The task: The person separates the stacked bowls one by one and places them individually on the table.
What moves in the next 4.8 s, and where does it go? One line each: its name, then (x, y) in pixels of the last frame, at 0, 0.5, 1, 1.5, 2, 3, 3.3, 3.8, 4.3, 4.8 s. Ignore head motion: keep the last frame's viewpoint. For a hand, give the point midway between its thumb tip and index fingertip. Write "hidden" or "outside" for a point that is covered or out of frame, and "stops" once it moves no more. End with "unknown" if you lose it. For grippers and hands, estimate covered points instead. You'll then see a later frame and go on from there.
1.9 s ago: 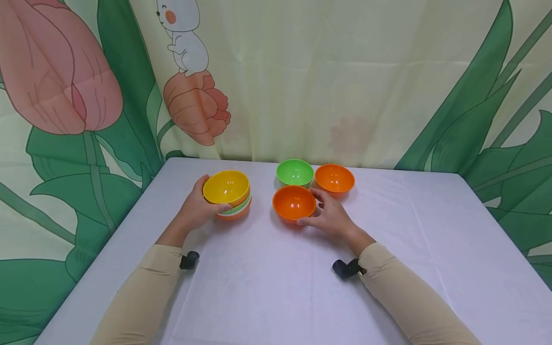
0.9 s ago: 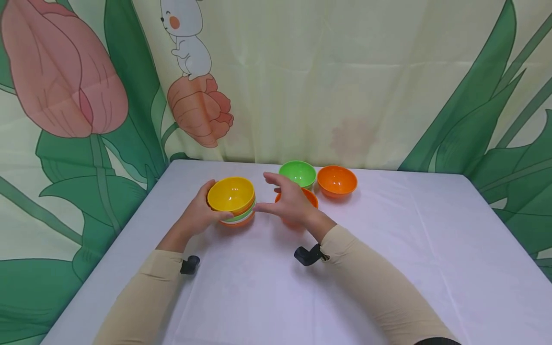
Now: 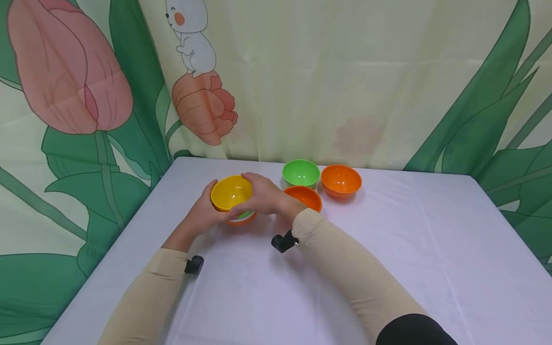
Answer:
yellow bowl: (233, 194) (233, 193) (235, 188) (246, 185) (269, 186) (326, 197) (338, 201) (345, 207) stops
right hand: (237, 192) (237, 191) (241, 185) (253, 182) (275, 184) (332, 198) (344, 201) (351, 207) (352, 212) (352, 212)

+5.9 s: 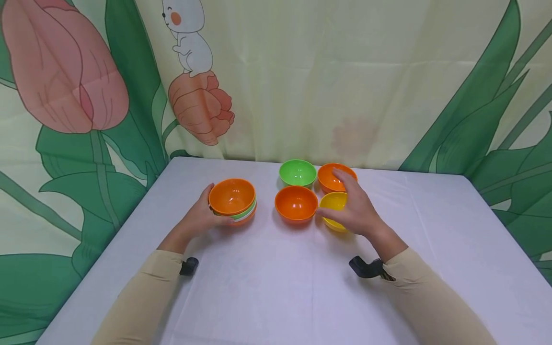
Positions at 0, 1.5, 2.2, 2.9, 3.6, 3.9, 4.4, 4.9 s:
orange bowl: (232, 196) (230, 196) (230, 195) (231, 191) (246, 193) (263, 201) (276, 216) (287, 228)
right hand: (327, 190) (236, 195) (234, 195) (237, 189) (253, 192) (269, 199) (283, 216) (293, 229)

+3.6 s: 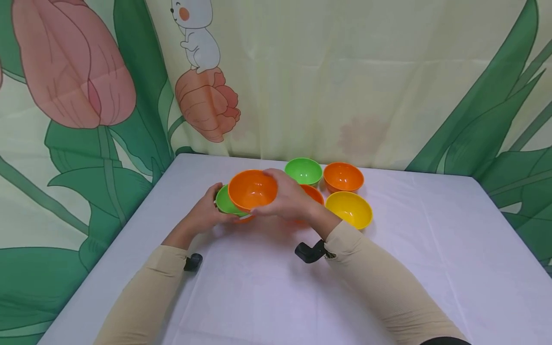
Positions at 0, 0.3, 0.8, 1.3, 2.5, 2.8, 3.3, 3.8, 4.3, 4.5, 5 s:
orange bowl: (253, 191) (269, 199) (282, 214) (293, 227) (296, 243) stops
right hand: (259, 190) (275, 198) (289, 215) (299, 228) (302, 245) (302, 246) (301, 248) (304, 247) (305, 246) (306, 244) (296, 222)

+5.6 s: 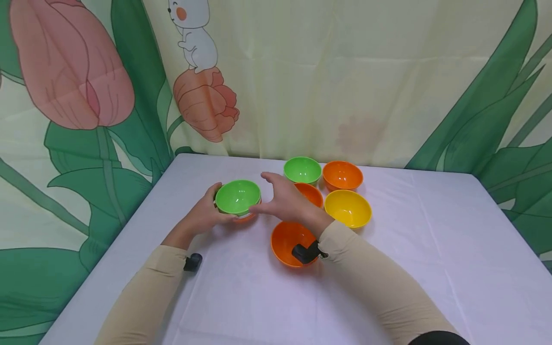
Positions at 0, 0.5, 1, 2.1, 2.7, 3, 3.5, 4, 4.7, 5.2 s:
green bowl: (238, 197) (236, 197) (236, 197) (238, 193) (249, 189) (264, 190) (296, 202) (330, 222) (349, 247) (349, 255)
right hand: (258, 191) (243, 200) (242, 199) (247, 192) (259, 188) (274, 189) (307, 201) (341, 225) (359, 249) (359, 257)

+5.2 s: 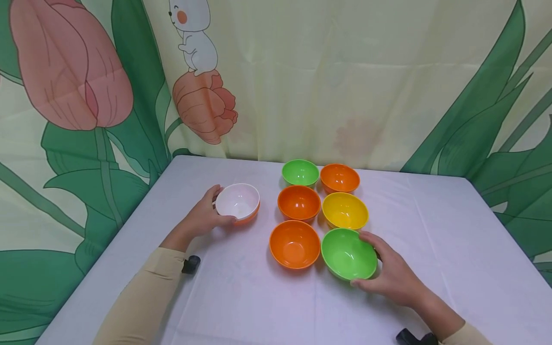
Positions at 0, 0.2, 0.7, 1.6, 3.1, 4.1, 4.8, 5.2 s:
right hand: (357, 258) (357, 260) (357, 260) (361, 242) (249, 196) (241, 202) stops

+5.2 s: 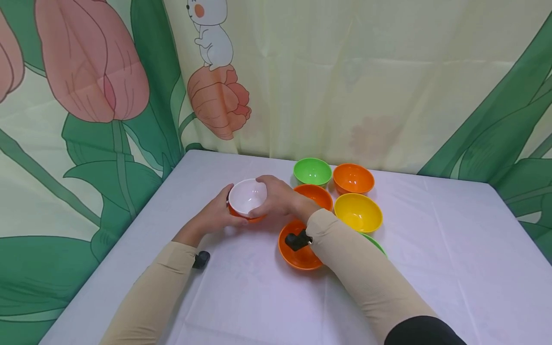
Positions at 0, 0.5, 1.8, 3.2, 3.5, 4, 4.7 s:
white bowl: (250, 196) (255, 192) (345, 186) (414, 226) (417, 235) (413, 241) (409, 243)
orange bowl: (249, 218) (244, 209) (258, 205) (264, 209) (263, 210) (264, 212) (266, 215)
left hand: (247, 202) (246, 202) (251, 203) (256, 206) (256, 207) stops
right hand: (254, 196) (262, 190) (352, 185) (423, 228) (425, 236) (420, 244) (415, 245)

